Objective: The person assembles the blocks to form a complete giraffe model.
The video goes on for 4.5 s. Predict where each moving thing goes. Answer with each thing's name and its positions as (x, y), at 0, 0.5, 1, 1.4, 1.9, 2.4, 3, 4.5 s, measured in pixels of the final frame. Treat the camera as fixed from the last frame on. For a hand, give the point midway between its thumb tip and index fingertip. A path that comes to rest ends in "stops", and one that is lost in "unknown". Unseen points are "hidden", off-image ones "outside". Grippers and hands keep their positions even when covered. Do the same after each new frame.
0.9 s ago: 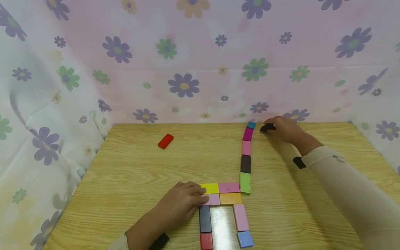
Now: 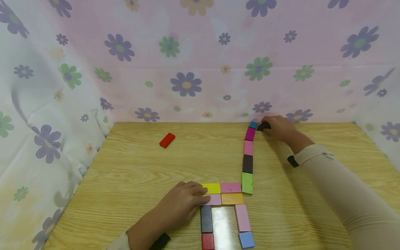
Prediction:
red rectangular block: (167, 140) (167, 140) (167, 140) (167, 140) (167, 140) (167, 140) (171, 140) (185, 185)
left hand: (210, 202) (210, 202) (210, 203) (210, 203) (209, 197) (189, 149) (175, 138) (190, 183)
right hand: (267, 127) (266, 129) (245, 184) (241, 209) (240, 213) stops

